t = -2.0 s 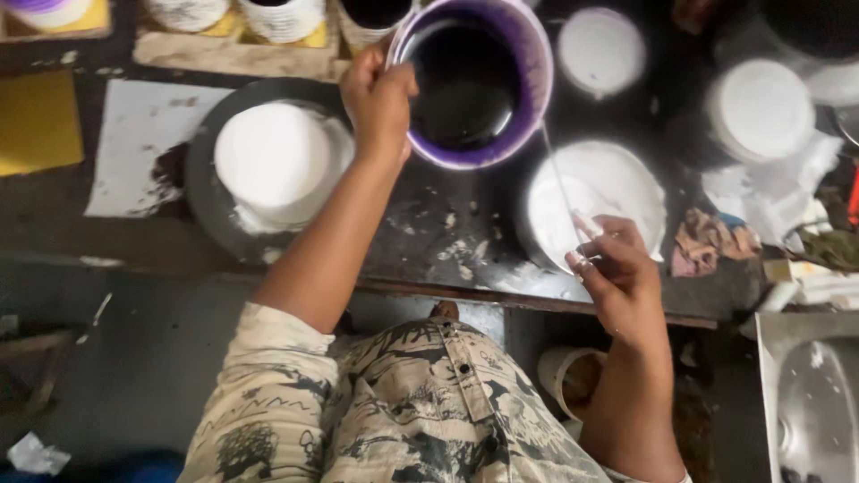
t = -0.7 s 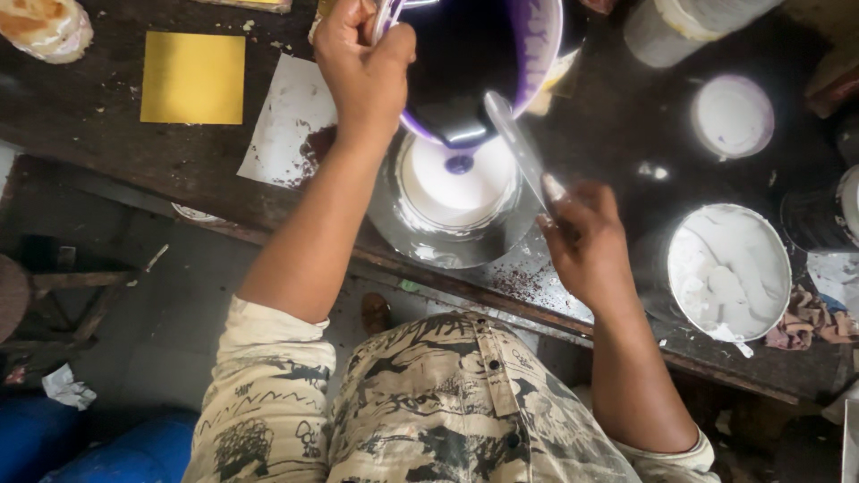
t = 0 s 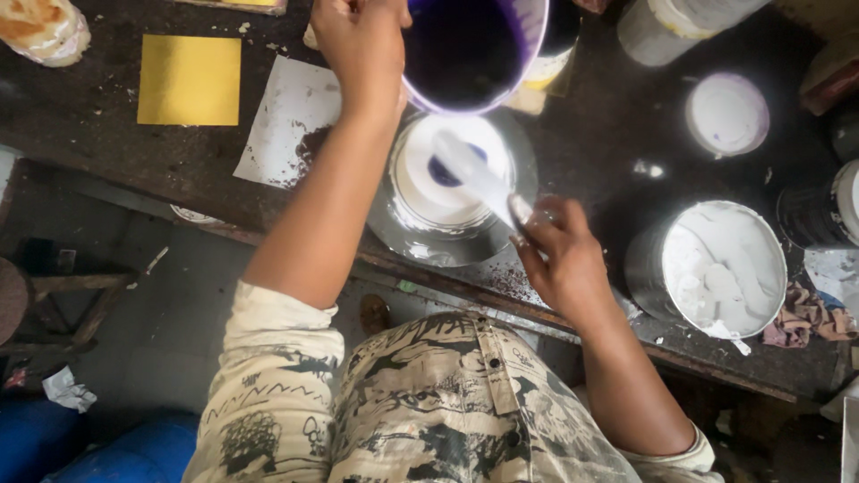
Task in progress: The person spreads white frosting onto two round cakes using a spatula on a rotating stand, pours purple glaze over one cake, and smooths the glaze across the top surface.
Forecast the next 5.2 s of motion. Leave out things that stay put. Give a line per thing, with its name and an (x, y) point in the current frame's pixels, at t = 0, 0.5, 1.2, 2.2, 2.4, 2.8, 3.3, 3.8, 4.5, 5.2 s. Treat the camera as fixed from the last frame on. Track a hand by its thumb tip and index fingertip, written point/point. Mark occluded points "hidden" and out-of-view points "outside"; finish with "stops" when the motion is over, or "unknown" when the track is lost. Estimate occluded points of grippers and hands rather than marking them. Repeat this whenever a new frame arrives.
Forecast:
tub of purple glaze: (464, 38) (476, 26) (584, 128) (609, 143) stops
metal spatula with black handle: (497, 197) (571, 164) (696, 286) (513, 192) (513, 193) (510, 195) (504, 199) (503, 203) (510, 197) (528, 179)
white frosted round cake: (451, 168) (451, 168) (451, 168) (449, 154) (455, 150) (455, 146) (464, 148) (460, 148) (461, 150) (452, 149)
round metal cake turntable: (451, 185) (451, 185) (451, 185) (441, 168) (447, 163) (446, 157) (451, 159) (451, 157) (451, 162) (444, 159)
left hand: outside/(385, 14) outside (546, 126)/(541, 125) (387, 229)/(385, 224) (379, 219)/(379, 214) (385, 220)/(383, 216) (377, 219)/(377, 215) (408, 234)/(407, 229) (364, 199)/(364, 192) (363, 127)/(349, 123)
right hand: (517, 240)/(522, 220) (580, 214)/(584, 195) (684, 327)/(685, 300) (535, 238)/(539, 221) (534, 240)/(538, 226) (532, 240)/(535, 225) (528, 242)/(528, 227) (530, 247)/(529, 233) (542, 234)/(535, 213) (549, 224)/(548, 208)

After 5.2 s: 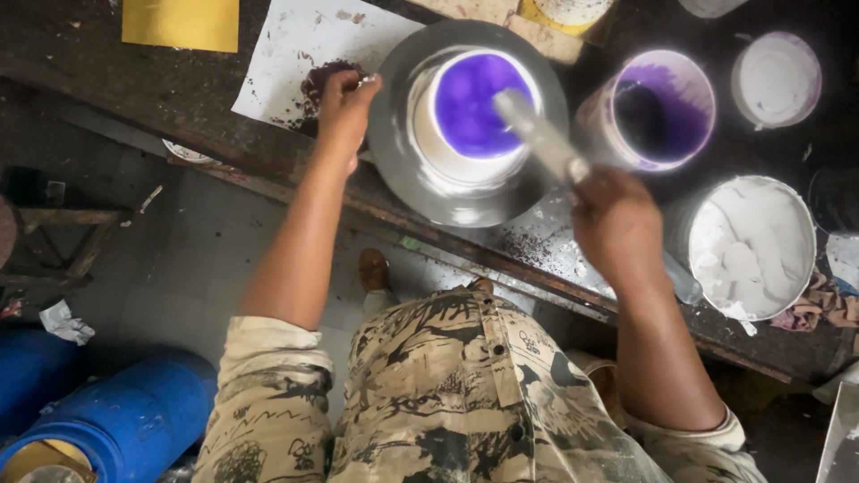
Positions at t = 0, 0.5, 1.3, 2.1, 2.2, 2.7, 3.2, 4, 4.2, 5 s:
metal spatula with black handle: (554, 153) (533, 158) (535, 161) (532, 168) (531, 170) (561, 158) (550, 150) (537, 168) (532, 175) (625, 222)
white frosted round cake: (476, 114) (483, 110) (491, 111) (490, 114) (491, 114) (491, 114) (488, 109) (492, 117) (494, 116) (475, 123)
left hand: (376, 84)/(360, 78) (466, 244)/(462, 231) (443, 236)/(422, 205) (425, 216)/(418, 195) (424, 215)/(417, 196) (414, 208)/(410, 192) (383, 121)/(361, 104) (460, 259)/(454, 233) (444, 248)/(443, 229) (436, 248)/(441, 237)
right hand: (573, 203)/(572, 185) (556, 206)/(559, 193) (557, 210)/(558, 193) (554, 215)/(557, 191) (553, 215)/(558, 193) (574, 208)/(575, 191) (573, 202)/(570, 177) (554, 217)/(561, 195) (550, 220)/(555, 199) (610, 254)/(619, 246)

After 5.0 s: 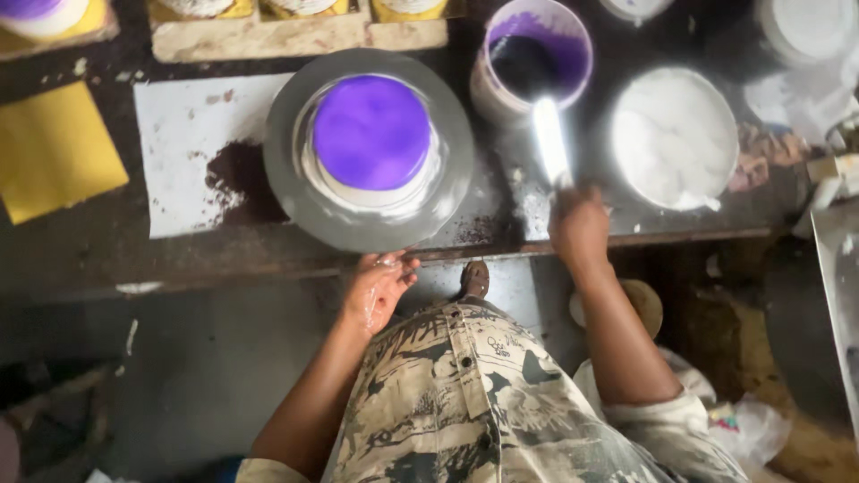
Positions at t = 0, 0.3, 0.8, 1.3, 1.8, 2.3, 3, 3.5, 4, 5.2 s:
metal spatula with black handle: (557, 164) (554, 236) (511, 160) (450, 137) (313, 201) (350, 215) (608, 257) (499, 247) (403, 253) (406, 202)
white frosted round cake: (372, 140) (372, 140) (372, 140) (372, 140) (372, 140) (372, 140) (372, 140) (500, 161) (327, 198) (200, 102)
square yellow cake board: (54, 150) (54, 150) (54, 150) (54, 150) (54, 150) (193, 94) (367, 175) (355, 189) (282, 229) (166, 138)
left hand: (393, 262)/(394, 250) (402, 272)/(412, 262) outside/(502, 388) (453, 416)/(440, 330) (200, 273)/(198, 250) (223, 137)/(147, 125) (344, 198)/(311, 152) (329, 198)/(324, 174) (248, 206)/(275, 197) (107, 126)/(127, 114)
right hand: (556, 199)/(562, 188) (554, 254)/(549, 248) (510, 183)/(504, 178) (453, 136)/(444, 140) (338, 234)/(305, 221) (377, 278)/(365, 237) (591, 286)/(600, 272) (497, 263)/(500, 245) (424, 279)/(414, 251) (449, 227)/(427, 198)

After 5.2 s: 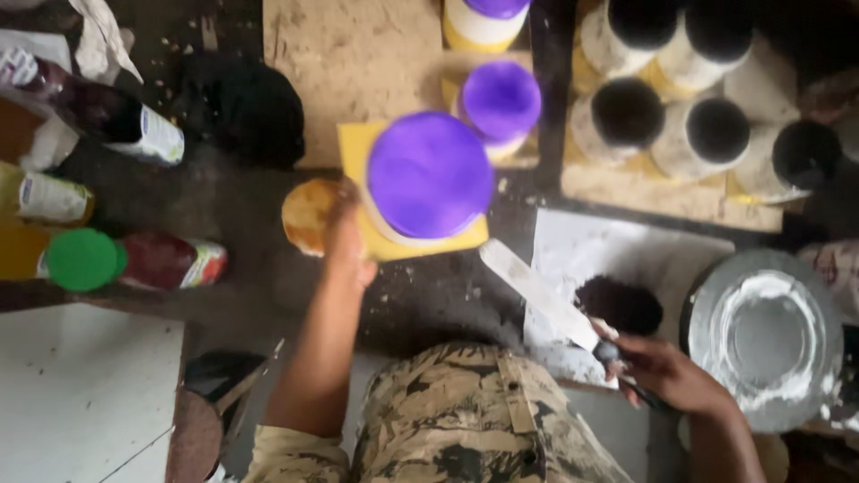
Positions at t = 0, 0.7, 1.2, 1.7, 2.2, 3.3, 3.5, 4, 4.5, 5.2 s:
metal spatula with black handle: (570, 322) (601, 259) (508, 217) (406, 204) (475, 265) (693, 430) (696, 329) (665, 374) (673, 428) (683, 411)
white frosted round cake: (427, 181) outside (393, 3) (393, 3) (393, 3) hidden hidden hidden hidden hidden
round metal cake turntable: (765, 338) (765, 338) (765, 338) (765, 338) (765, 338) (765, 338) (598, 254) (619, 259) (624, 275) (597, 293)
square yellow cake board: (396, 208) (353, 29) (392, 16) (392, 16) (392, 16) hidden hidden hidden hidden hidden
golden layered sponge cake: (313, 216) (313, 216) (313, 216) (320, 142) (426, 194) (608, 240) (608, 240) (627, 262) (639, 274) (622, 298)
left hand: (355, 185)/(366, 174) (334, 38)/(348, 49) (468, 173)/(416, 131) (310, 136)/(279, 114) (413, 185)/(400, 157) (572, 219)/(578, 184) (568, 173)/(554, 151) (546, 329)/(547, 322) (524, 283)/(525, 269) (530, 334)/(508, 306)
right hand: (615, 369)/(595, 326) (626, 304)/(621, 269) (537, 267)/(526, 242) (435, 231)/(433, 232) (498, 307)/(493, 272) outside/(687, 463) (687, 370)/(679, 375) (659, 384)/(657, 400) (672, 448)/(659, 458) (696, 463)/(687, 447)

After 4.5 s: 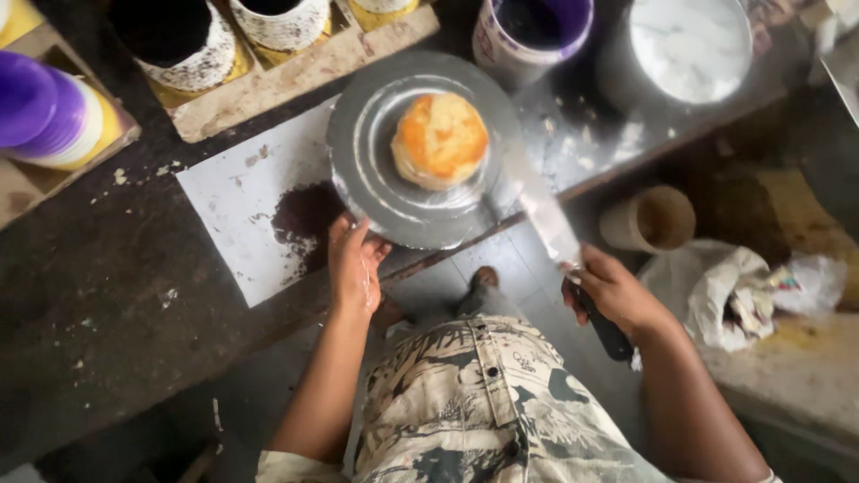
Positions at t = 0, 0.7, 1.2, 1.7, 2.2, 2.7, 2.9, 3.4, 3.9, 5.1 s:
tub of purple glaze: (533, 30) (533, 30) (533, 30) (533, 30) (533, 30) (533, 30) (533, 30) (533, 30) (397, 83) (303, 33)
metal spatula with black handle: (557, 241) (548, 224) (697, 188) (667, 164) (415, 258) (340, 291) (432, 179) (676, 145) (613, 160) (533, 245)
round metal cake turntable: (424, 152) (500, 85) stops
golden layered sponge cake: (440, 140) (504, 74) stops
round white tub lid: hidden hidden hidden outside (355, 21) (239, 134) (183, 189) (462, 36) (365, 79) (281, 13)
metal pot of white frosting: (680, 48) (680, 48) (680, 48) (680, 48) (680, 48) (680, 48) (680, 48) (680, 48) (680, 48) (466, 147)
left hand: (363, 220)/(360, 206) (378, 267)/(331, 261) (519, 140)/(501, 125) outside/(408, 2) (240, 160)/(233, 168) (254, 234)/(223, 225) (286, 230)/(249, 205) (465, 112)/(468, 88) (419, 127)/(377, 77) (406, 152)/(411, 141)
right hand: (564, 258)/(563, 272) (581, 258)/(568, 250) (713, 225)/(705, 196) (690, 204)/(678, 184) (474, 264)/(443, 250) (410, 287)/(368, 276) (499, 215)/(463, 185) (690, 181)/(682, 156) (630, 196)/(620, 169) (559, 253)/(530, 234)

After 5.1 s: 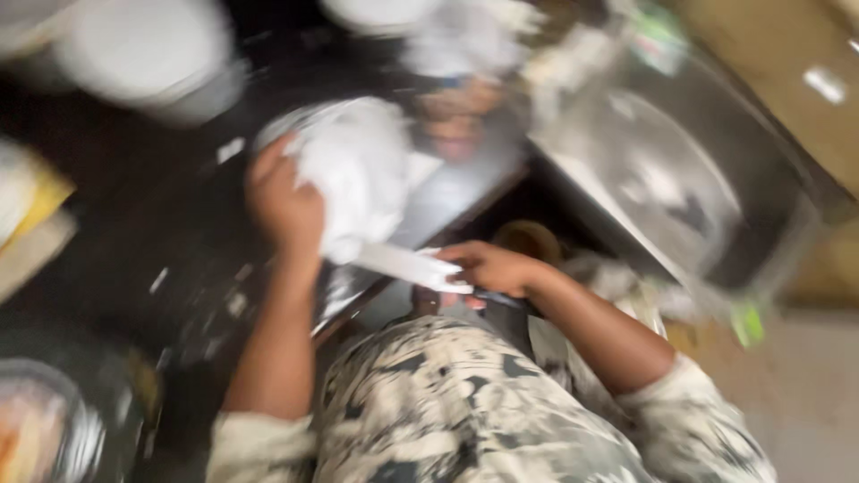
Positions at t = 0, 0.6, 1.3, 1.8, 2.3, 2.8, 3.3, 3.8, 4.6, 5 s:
metal spatula with black handle: (429, 272) (275, 348) (455, 236) (477, 269) (284, 180) (259, 216) (289, 229) (294, 225) (267, 237) (265, 233)
metal pot of white frosting: (338, 177) (205, 339) (419, 188) (435, 226) (214, 204) (145, 216) (226, 210) (227, 211) (230, 203) (230, 199)
left hand: (291, 182)/(295, 171) (147, 378)/(150, 382) (377, 193)/(379, 193) (391, 219)/(392, 217) (181, 204)/(186, 191) (110, 207)/(119, 185) (224, 187)/(192, 138) (251, 217)/(221, 146) (239, 215)/(210, 145) (239, 214)/(210, 148)
right hand: (452, 279)/(427, 262) (299, 341)/(299, 333) (476, 246)/(472, 243) (497, 275)/(492, 274) (322, 206)/(317, 201) (274, 234)/(266, 233) (275, 269)/(286, 252) (297, 253)/(296, 245) (276, 261)/(276, 249) (267, 252)/(261, 250)

